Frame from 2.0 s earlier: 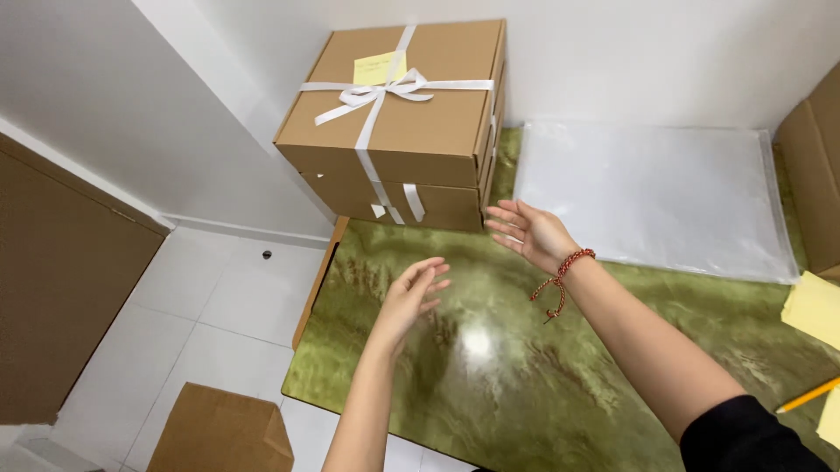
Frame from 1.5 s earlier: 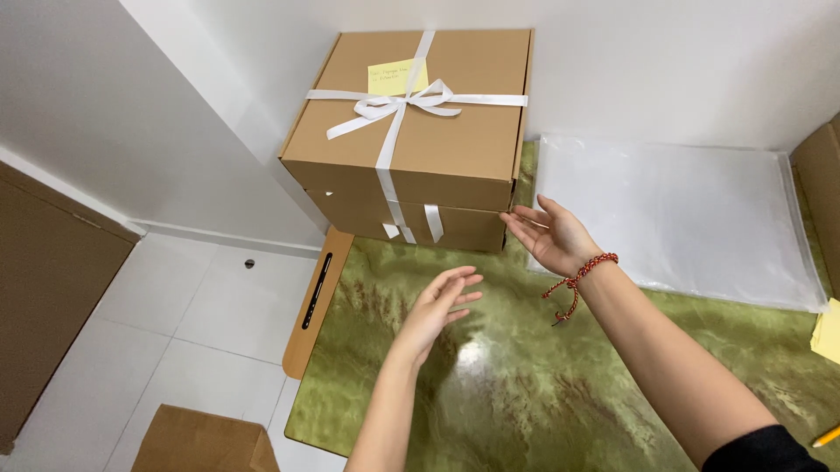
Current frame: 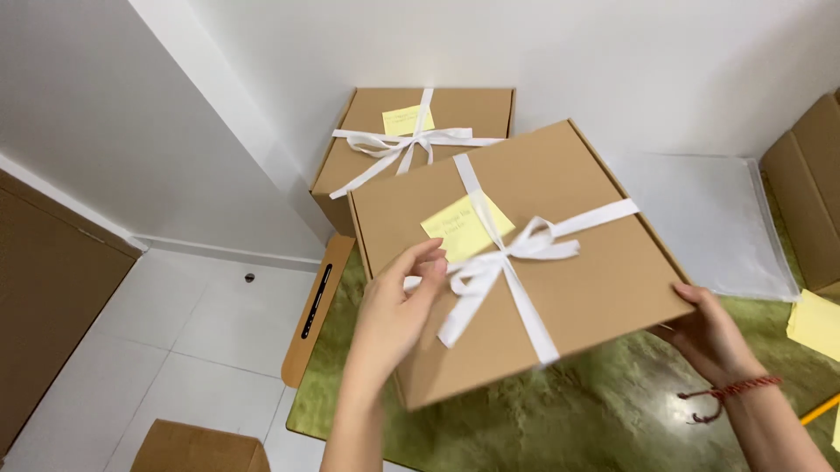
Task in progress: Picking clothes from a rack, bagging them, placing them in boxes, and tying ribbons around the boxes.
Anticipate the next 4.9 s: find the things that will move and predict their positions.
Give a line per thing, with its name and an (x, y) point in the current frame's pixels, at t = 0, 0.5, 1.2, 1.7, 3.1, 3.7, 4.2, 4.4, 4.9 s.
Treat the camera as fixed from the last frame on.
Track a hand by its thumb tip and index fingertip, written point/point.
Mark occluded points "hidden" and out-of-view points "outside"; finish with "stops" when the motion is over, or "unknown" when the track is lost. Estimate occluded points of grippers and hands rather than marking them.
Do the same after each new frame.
brown cardboard box: (512, 262) (538, 358) (540, 364) stops
yellow handwritten note: (467, 226) (492, 323) (497, 332) (493, 334) outside outside stops
white satin ribbon: (503, 257) (526, 352) (528, 364) (528, 364) (528, 364) (528, 364) (531, 363) stops
left hand: (444, 264)/(446, 244) (479, 348)/(453, 319) (483, 358)/(457, 332) (473, 348)/(464, 348) (745, 415)/(733, 421) (520, 350)/(524, 360) (497, 424)/(497, 409) (519, 416)/(507, 407) (528, 408)/(510, 412)
right hand: (675, 285)/(658, 276) (690, 381)/(673, 371) (542, 337)/(544, 331) (518, 336)/(520, 332) outside (761, 409)/(761, 405) (564, 368)/(567, 355) (561, 366)/(565, 361) (569, 368)/(570, 365)

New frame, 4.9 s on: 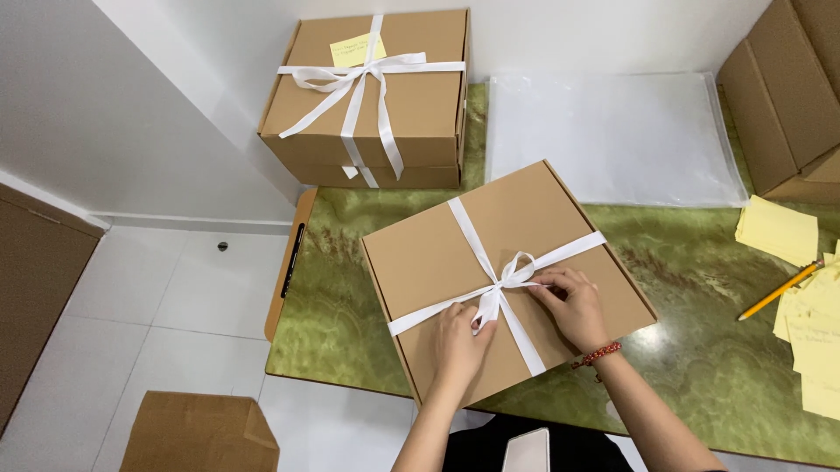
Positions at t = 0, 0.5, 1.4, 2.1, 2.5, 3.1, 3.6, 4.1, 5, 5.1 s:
brown cardboard box: (501, 283) (501, 283) (501, 283) (501, 283) (501, 283) (501, 283) (504, 280) (509, 272) (537, 297) (538, 303)
white satin ribbon: (499, 286) (496, 283) (481, 287) (540, 273) (537, 261) (500, 278) (507, 276) (515, 263) (439, 272) (380, 336)
left hand: (493, 326)/(476, 331) (415, 303)/(416, 298) (470, 257)/(469, 242) (493, 246)/(497, 240) (522, 215)/(524, 206) (343, 219)/(341, 209) (399, 300)/(382, 294) (434, 288)/(413, 268) (583, 148)/(570, 144) (546, 131)/(530, 134)
right hand: (531, 286)/(532, 284) (569, 272)/(572, 266) (484, 334)/(491, 325) (833, 281)/outside (591, 279)/(596, 257) (579, 274)/(590, 252) (633, 268)/(614, 288) (643, 283)/(627, 283) (699, 320)/(666, 313) (705, 326)/(669, 318)

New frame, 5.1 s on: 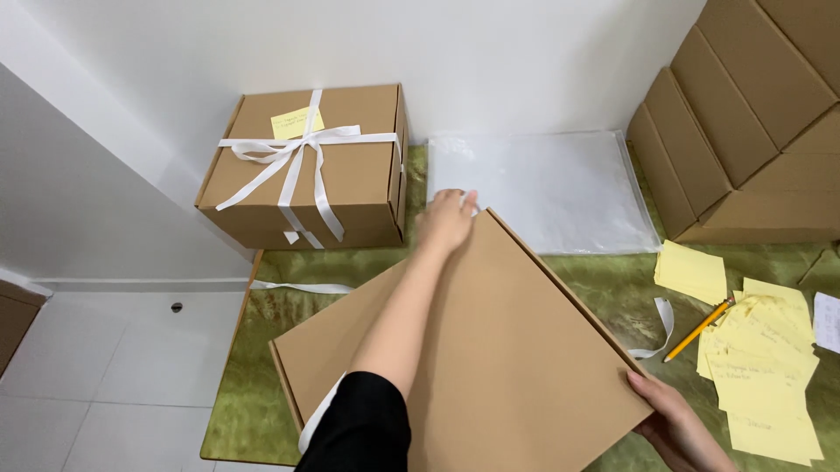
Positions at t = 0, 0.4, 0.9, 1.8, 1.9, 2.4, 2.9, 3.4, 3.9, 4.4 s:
brown cardboard box: (466, 370) (534, 355) (590, 285) (462, 324) (464, 333) stops
white satin ribbon: (322, 409) (368, 287) (396, 345) outside outside outside outside outside outside outside
left hand: (472, 194)/(461, 195) (308, 281)/(307, 262) (363, 318)/(369, 292) outside outside outside outside outside outside outside
right hand: (630, 376)/(600, 368) (699, 371)/(682, 358) (748, 343)/(736, 339) (580, 358)/(573, 344) (585, 381)/(584, 363) outside outside outside outside outside

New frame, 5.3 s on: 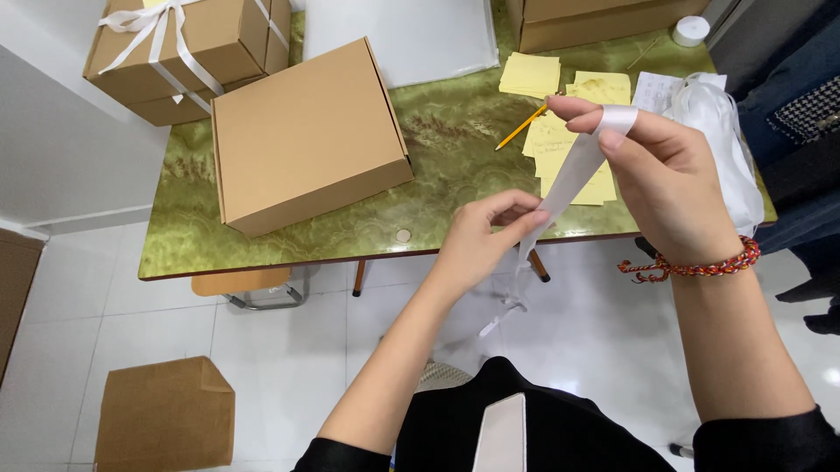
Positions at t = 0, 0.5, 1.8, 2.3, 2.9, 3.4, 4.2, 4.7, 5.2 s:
white satin ribbon: (572, 173) (526, 211) (439, 216) (422, 193) (428, 205) (366, 211) (460, 173) (476, 178) (406, 243)
left hand: (544, 216)/(545, 220) (524, 195)/(529, 188) (444, 188)/(448, 180) (351, 160)/(403, 163) (444, 183)/(457, 158) (303, 132)/(312, 113) (366, 206)/(407, 199) (476, 278)/(494, 287) (416, 213)/(425, 221)
right hand: (601, 135)/(575, 123) (572, 154)/(516, 175) (456, 205)/(436, 213) (416, 179)/(396, 196) (426, 146)/(410, 158) (436, 277)/(421, 284) (435, 167)/(417, 184) (481, 76)/(467, 73) (440, 239)/(442, 244)

